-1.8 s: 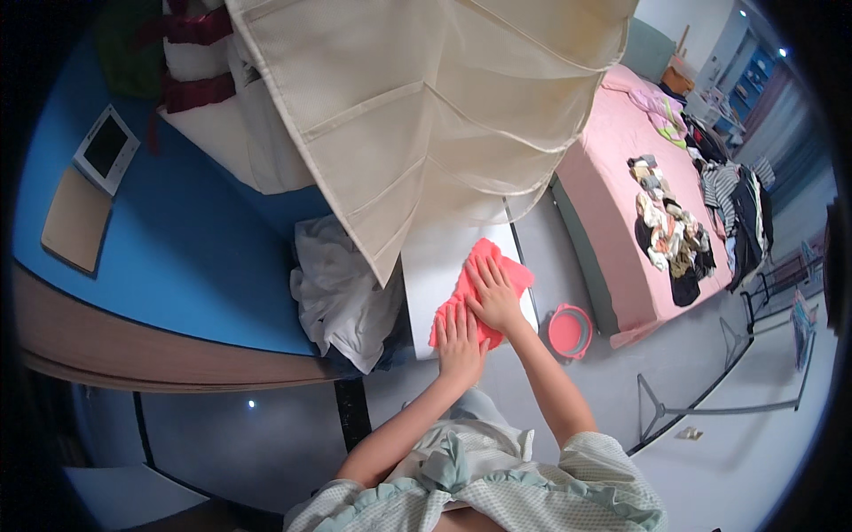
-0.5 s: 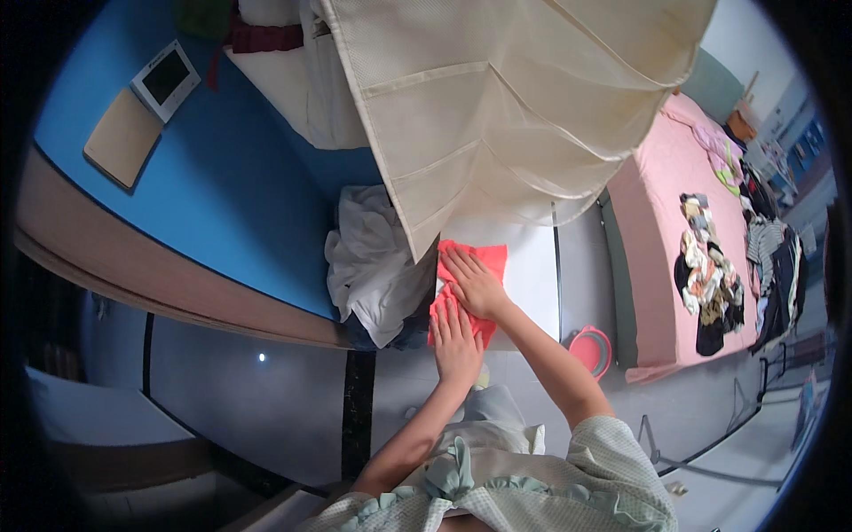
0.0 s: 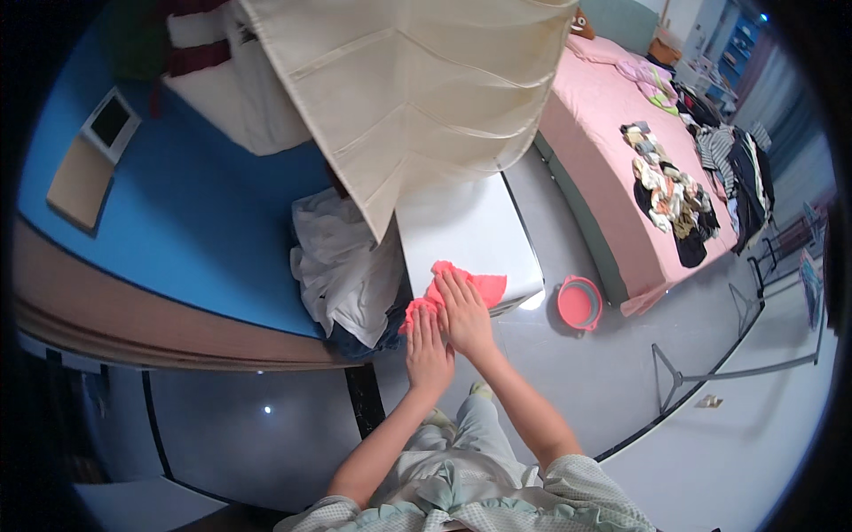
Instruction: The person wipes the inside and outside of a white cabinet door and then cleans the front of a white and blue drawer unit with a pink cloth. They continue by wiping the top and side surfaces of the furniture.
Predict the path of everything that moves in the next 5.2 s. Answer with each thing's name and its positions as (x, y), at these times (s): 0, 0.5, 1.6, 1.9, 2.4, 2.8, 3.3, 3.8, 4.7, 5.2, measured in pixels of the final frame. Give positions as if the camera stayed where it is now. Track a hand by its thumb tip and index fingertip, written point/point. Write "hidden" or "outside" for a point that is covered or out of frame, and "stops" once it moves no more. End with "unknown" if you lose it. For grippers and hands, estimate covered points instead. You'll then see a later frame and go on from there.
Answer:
pink cleaning cloth: (450, 293) (490, 292) (461, 291) (449, 294) (430, 295) (441, 294) (454, 293) (494, 290) (463, 303) (464, 338)
left hand: (448, 342)/(430, 310) (495, 333)/(481, 302) (457, 308)/(450, 288) (443, 313)/(422, 298) (448, 314)/(422, 304) (444, 315)/(424, 301) (452, 310)/(447, 294) (484, 303)/(487, 289) (444, 312)/(452, 301) (439, 338)/(448, 333)
right hand: (441, 307)/(440, 275) (489, 299)/(492, 279) (459, 288)/(468, 282) (430, 298)/(430, 290) (430, 314)/(416, 305) (434, 315)/(427, 302) (454, 301)/(450, 292) (491, 298)/(495, 286) (471, 308)/(468, 303) (472, 330)/(476, 317)

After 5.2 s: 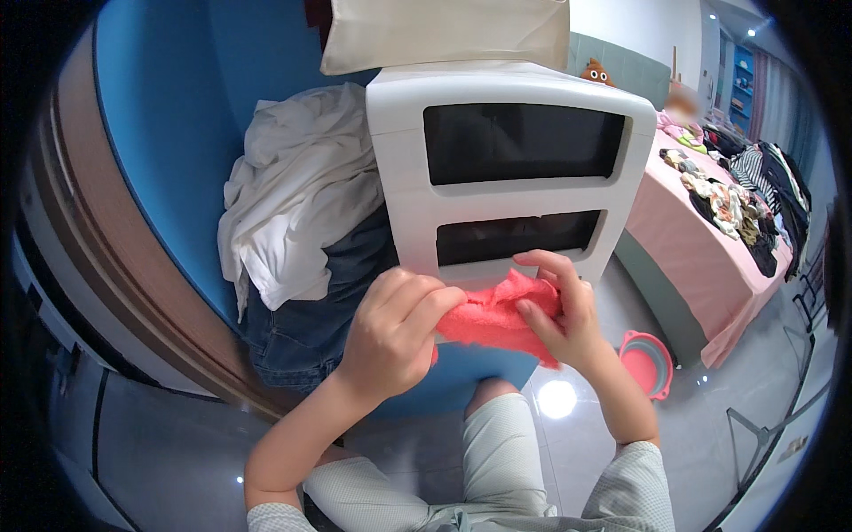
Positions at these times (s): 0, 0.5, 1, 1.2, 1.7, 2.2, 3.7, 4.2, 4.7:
pink cleaning cloth: (497, 319) (513, 248) (544, 140) (523, 140) (496, 147) (492, 154) (454, 133) (547, 134) (564, 145)
left hand: (432, 315)/(455, 292) (442, 247)/(458, 243) (476, 155)/(492, 131) (473, 200)/(488, 132) (497, 242)/(492, 161) (478, 226)/(502, 183) (500, 274)/(501, 167) (534, 228)/(558, 152) (553, 226)/(574, 162)
right hand: (515, 308)/(526, 254) (572, 238)/(566, 218) (591, 146)/(593, 116) (560, 180)/(566, 127) (533, 187)/(517, 141) (517, 186)/(510, 139) (482, 171)/(463, 132) (545, 192)/(560, 133) (568, 198)/(581, 135)

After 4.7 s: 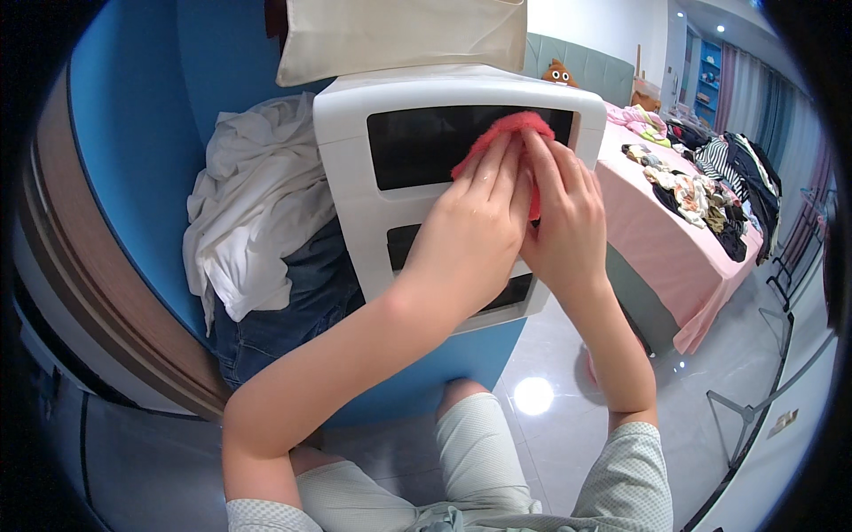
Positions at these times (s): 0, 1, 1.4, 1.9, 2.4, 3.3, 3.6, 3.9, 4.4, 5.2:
pink cleaning cloth: (513, 144) (519, 170) (498, 179) (372, 250) (463, 201) (549, 235) (510, 224) (471, 229) (421, 240) (436, 254)
left hand: (505, 225)/(523, 160) (510, 214)/(530, 185) (490, 228)/(506, 206) (381, 286)/(387, 274) (461, 242)/(477, 226) (547, 261)/(563, 249) (510, 254)/(524, 243) (472, 254)/(485, 238) (429, 267)/(442, 251) (443, 292)/(456, 272)
right hand: (518, 196)/(528, 133) (530, 206)/(533, 164) (503, 221)/(512, 180) (389, 285)/(381, 252) (477, 236)/(477, 202) (554, 249)/(564, 230) (525, 249)/(527, 224) (485, 247)/(489, 220) (446, 259)/(444, 229) (461, 285)/(455, 252)

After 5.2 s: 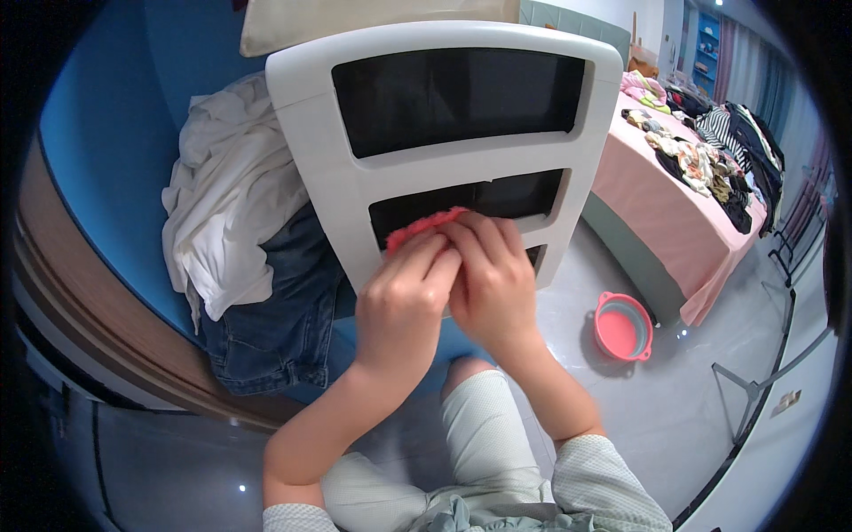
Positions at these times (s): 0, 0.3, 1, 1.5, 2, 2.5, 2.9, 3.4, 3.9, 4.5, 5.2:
pink cleaning cloth: (429, 229) (408, 231) (380, 283) (378, 277) (477, 241) (551, 248) (510, 258) (418, 284) (491, 274) (423, 298) (397, 333)
left hand: (439, 271)/(452, 249) (414, 280)/(428, 253) (379, 317)/(395, 297) (370, 312)/(380, 299) (473, 283)/(484, 262) (541, 277)/(551, 265) (492, 285)/(501, 272) (426, 313)/(432, 297) (487, 305)/(496, 286) (425, 338)/(436, 315) (405, 362)/(387, 338)
right hand: (459, 263)/(450, 226) (433, 266)/(424, 229) (403, 295)/(397, 272) (391, 304)/(379, 278) (493, 265)/(490, 238) (554, 263)/(560, 248) (510, 275)/(511, 259) (434, 296)/(433, 276) (511, 293)/(508, 275) (443, 312)/(439, 289) (406, 351)/(394, 334)

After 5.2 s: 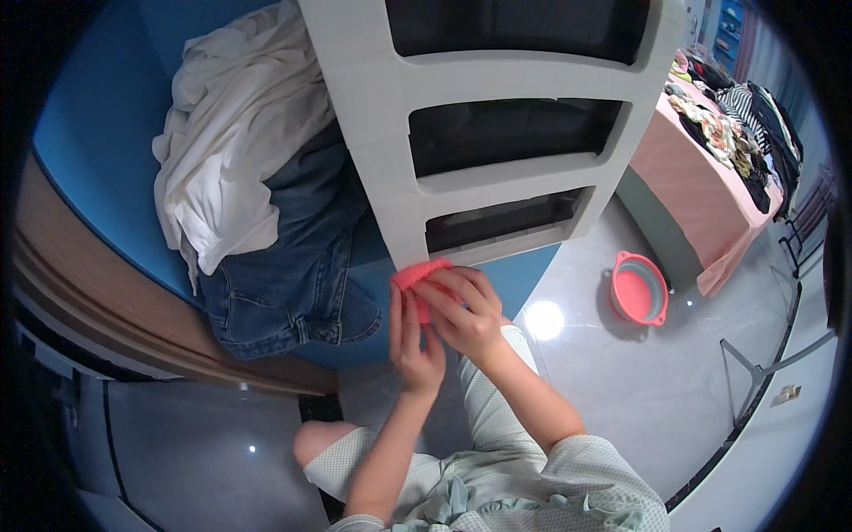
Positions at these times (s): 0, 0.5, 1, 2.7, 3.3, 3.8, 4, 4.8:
pink cleaning cloth: (421, 282) (434, 280) (496, 263) (655, 7) outside outside outside (418, 233)
left hand: (428, 315)/(409, 287) (461, 326)/(434, 287) (488, 323)/(487, 267) (697, 111)/(663, 25) (548, 24)/outside (305, 119)/(293, 56) (338, 200)/(305, 129) (451, 319)/(405, 286)
right hand: (430, 303)/(419, 283) (443, 313)/(430, 295) (490, 297)/(482, 278) (662, 22)/outside outside (308, 28)/outside (358, 98)/(312, 66) (414, 275)/(358, 285)

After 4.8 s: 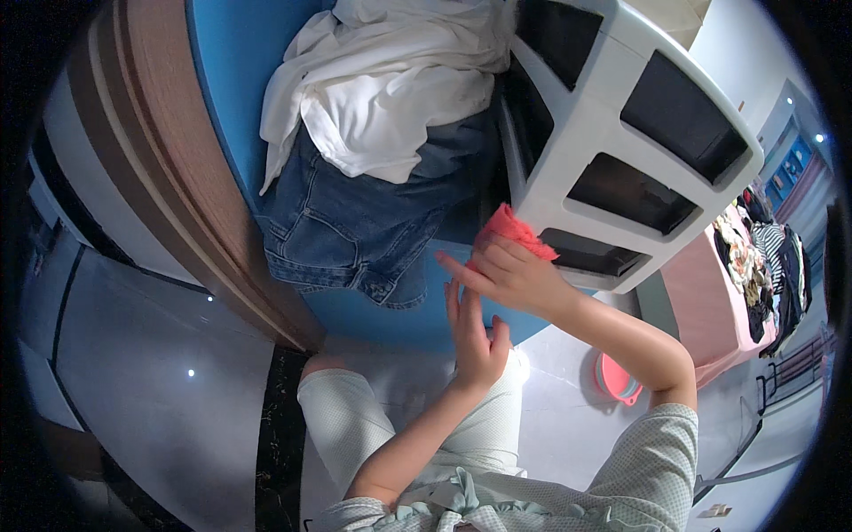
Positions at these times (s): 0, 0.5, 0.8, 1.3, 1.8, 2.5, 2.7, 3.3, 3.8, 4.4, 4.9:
pink cleaning cloth: (511, 235) (504, 270) (548, 280) (605, 290) (627, 281) (588, 308) (575, 321) (542, 356) (512, 348) (479, 349) (492, 330)
left hand: (498, 319)/(474, 275) (492, 320)/(486, 283) (518, 337)/(516, 290) (585, 353)/(579, 303) (610, 347)/(612, 289) (551, 340)/(568, 304) (559, 329)/(565, 298) (544, 329)/(544, 334) (520, 361)/(516, 340) (464, 356)/(468, 340) (455, 324)/(453, 315)
right hand: (487, 268)/(444, 256) (488, 293)/(456, 289) (525, 303)/(505, 294) (581, 311)/(574, 304) (615, 288)/(621, 282) (575, 316)/(588, 313) (573, 329)/(591, 318) (571, 360)/(570, 351) (530, 323)/(527, 319) (501, 358)/(498, 345) (534, 325)/(534, 318)

